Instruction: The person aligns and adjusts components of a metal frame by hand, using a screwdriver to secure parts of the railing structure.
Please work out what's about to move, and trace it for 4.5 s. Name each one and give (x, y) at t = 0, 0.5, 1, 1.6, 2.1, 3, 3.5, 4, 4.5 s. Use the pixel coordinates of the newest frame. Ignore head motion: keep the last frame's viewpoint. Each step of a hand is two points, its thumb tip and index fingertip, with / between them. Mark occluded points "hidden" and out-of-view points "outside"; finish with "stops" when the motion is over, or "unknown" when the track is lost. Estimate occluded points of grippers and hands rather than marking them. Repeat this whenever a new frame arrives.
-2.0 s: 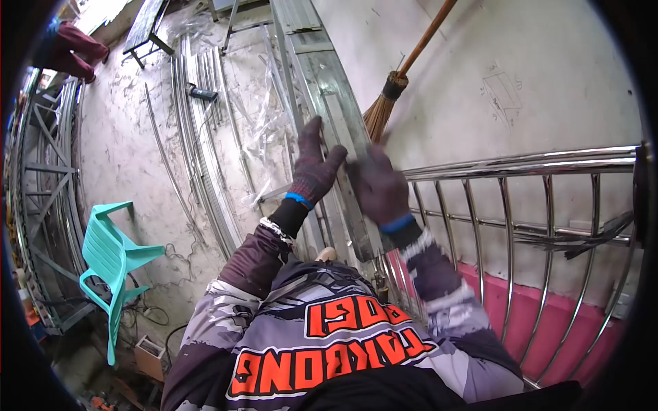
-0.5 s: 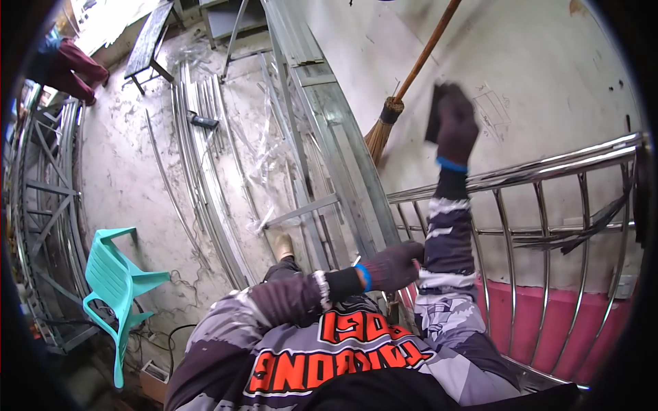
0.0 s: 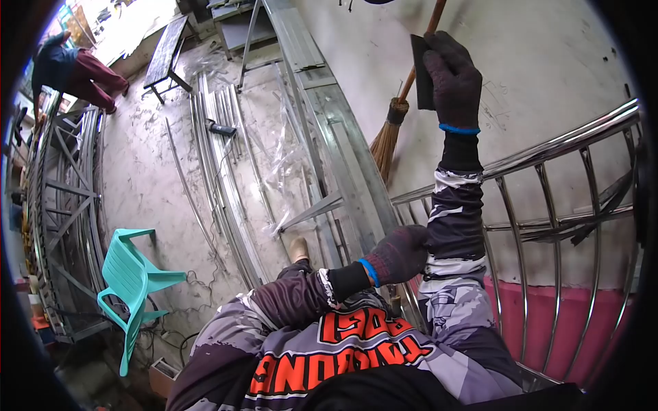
dark sandpaper piece: (423, 72) (361, 200) (347, 149) (345, 137) (333, 122) (369, 193) (342, 118) (347, 140) (366, 194)
left hand: (426, 252)/(437, 239) (347, 189)/(338, 155) (326, 155)/(320, 134) (332, 159)/(320, 131) (345, 188)/(327, 153) (329, 176)/(326, 150) (330, 185)/(326, 161) (344, 197)/(335, 161) (343, 177)/(330, 144)
right hand: (426, 55)/(425, 38) (365, 207)/(362, 197) (349, 153)/(347, 149) (346, 140)/(345, 137) (337, 122)/(336, 120) (367, 201)/(368, 196) (339, 126)/(338, 127) (345, 148)/(344, 145) (361, 198)/(363, 193)

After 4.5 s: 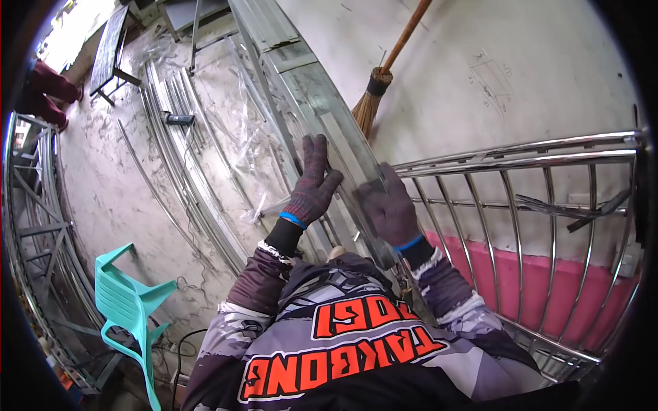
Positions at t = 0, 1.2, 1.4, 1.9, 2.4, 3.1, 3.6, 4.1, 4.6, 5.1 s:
dark sandpaper piece: (368, 192) (380, 209) (340, 139) (373, 194) (379, 192) (383, 209) (361, 176) (330, 116) (335, 126) (359, 170)
left hand: (340, 175)/(319, 137) (323, 136)/(294, 107) (319, 136)/(294, 107) (322, 140)/(297, 115) (323, 137)/(302, 103) (322, 138)/(302, 104) (317, 132)/(299, 102) (316, 135)/(301, 106) (326, 145)/(306, 115) (328, 147)/(308, 116)
right hand: (364, 198)/(365, 191) (376, 214)/(373, 205) (343, 148)/(339, 137) (373, 202)/(367, 193) (377, 204)/(375, 197) (379, 216)/(376, 206) (362, 185)/(357, 177) (333, 129)/(331, 125) (338, 135)/(333, 129) (356, 180)/(353, 167)

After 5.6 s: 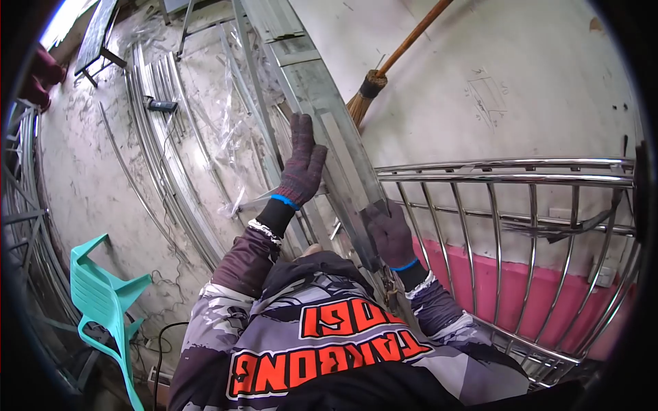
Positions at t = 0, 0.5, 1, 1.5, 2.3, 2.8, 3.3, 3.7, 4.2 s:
dark sandpaper piece: (373, 214) (360, 187) (332, 124) (335, 126) (329, 117) (327, 117) (358, 182) (355, 169) (328, 113)
left hand: (322, 150)/(305, 116) (321, 149)/(305, 116) (307, 143)/(302, 117) (322, 139)/(306, 108) (320, 142)/(301, 111) stops
right hand: (369, 221)/(366, 206) (357, 200)/(355, 192) (334, 138)/(331, 130) (332, 137)/(329, 128) (330, 128)/(327, 119) (326, 127)/(322, 121) (359, 194)/(353, 182) (353, 180)/(350, 169) (327, 124)/(326, 122)

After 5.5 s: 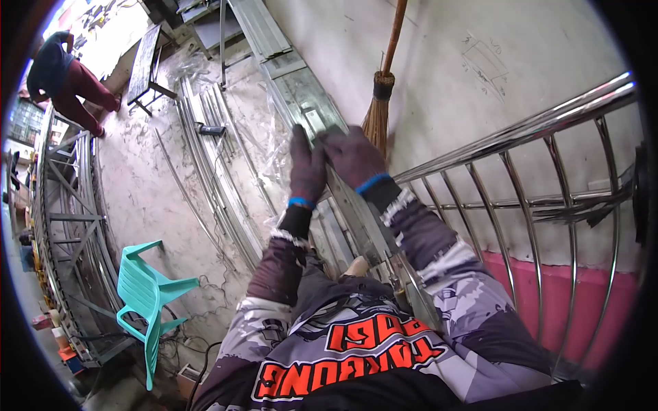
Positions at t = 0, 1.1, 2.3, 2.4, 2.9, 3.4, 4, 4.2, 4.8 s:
dark sandpaper piece: (329, 138) (317, 126) (348, 182) (328, 138) (360, 195) (352, 176) (341, 157) (360, 188) (361, 190)
left hand: (322, 152)/(310, 129) (320, 140)/(304, 119) (322, 182)/(308, 148) (324, 182)/(309, 150) (336, 205)/(322, 169) (322, 183)/(309, 148) (327, 180)/(308, 141) stops
right hand: (327, 147)/(325, 139) (320, 134)/(316, 122) (350, 192)/(343, 176) (329, 147)/(327, 137) (356, 208)/(352, 189) (348, 188)/(345, 173) (341, 166)/(338, 156) (359, 200)/(354, 182) (357, 196)/(353, 179)

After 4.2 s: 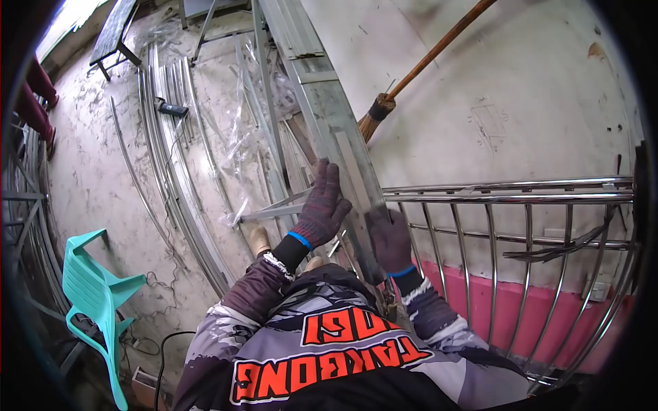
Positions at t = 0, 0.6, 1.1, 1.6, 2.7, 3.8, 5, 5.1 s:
dark sandpaper piece: (376, 217) (376, 218) (371, 206) (346, 144) (343, 137) (383, 236) (340, 133) (345, 144)
left hand: (347, 204)/(332, 164) (347, 204)/(330, 164) (344, 204)/(331, 165) (346, 206)/(332, 166) (347, 207)/(334, 168) (375, 231)/(333, 204) (335, 165)/(325, 143) (328, 157)/(315, 142)
right hand: (374, 227)/(371, 210) (371, 223)/(369, 206) (368, 216)/(363, 204) (344, 156)/(344, 145) (340, 150)/(336, 136) (379, 247)/(380, 238) (343, 151)/(339, 134) (345, 158)/(343, 140)

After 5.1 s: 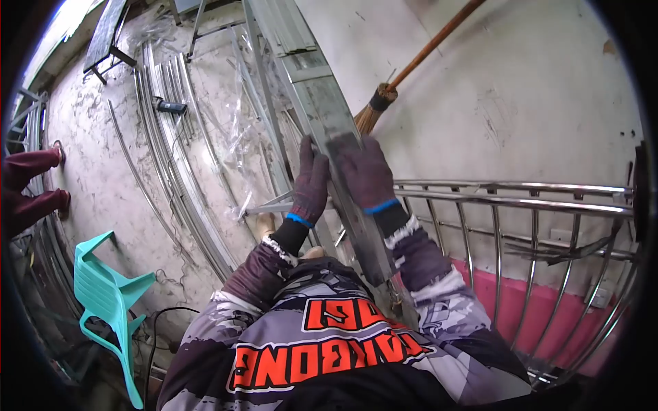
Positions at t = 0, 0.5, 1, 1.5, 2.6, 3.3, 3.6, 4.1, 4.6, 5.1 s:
dark sandpaper piece: (341, 145) (345, 151) (338, 139) hidden (373, 204) (375, 202) (349, 135) (346, 127) (351, 144) hidden
left hand: (324, 159)/(312, 141) (331, 176)/(320, 149) (334, 184)/(324, 153) (381, 236)/(384, 201) (371, 240)/(371, 211) (369, 239)/(367, 205) (352, 167)/(343, 134) (345, 157)/(335, 124) (351, 174)/(341, 142) (355, 160)/(345, 128)
right hand: (342, 159)/(339, 140) (345, 165)/(344, 149) (338, 156)/(337, 139) (369, 223)/(364, 196) (363, 232)/(363, 209) (366, 222)/(363, 204) (347, 159)/(345, 141) (341, 146)/(338, 128) (345, 166)/(342, 148) (346, 155)/(343, 138)

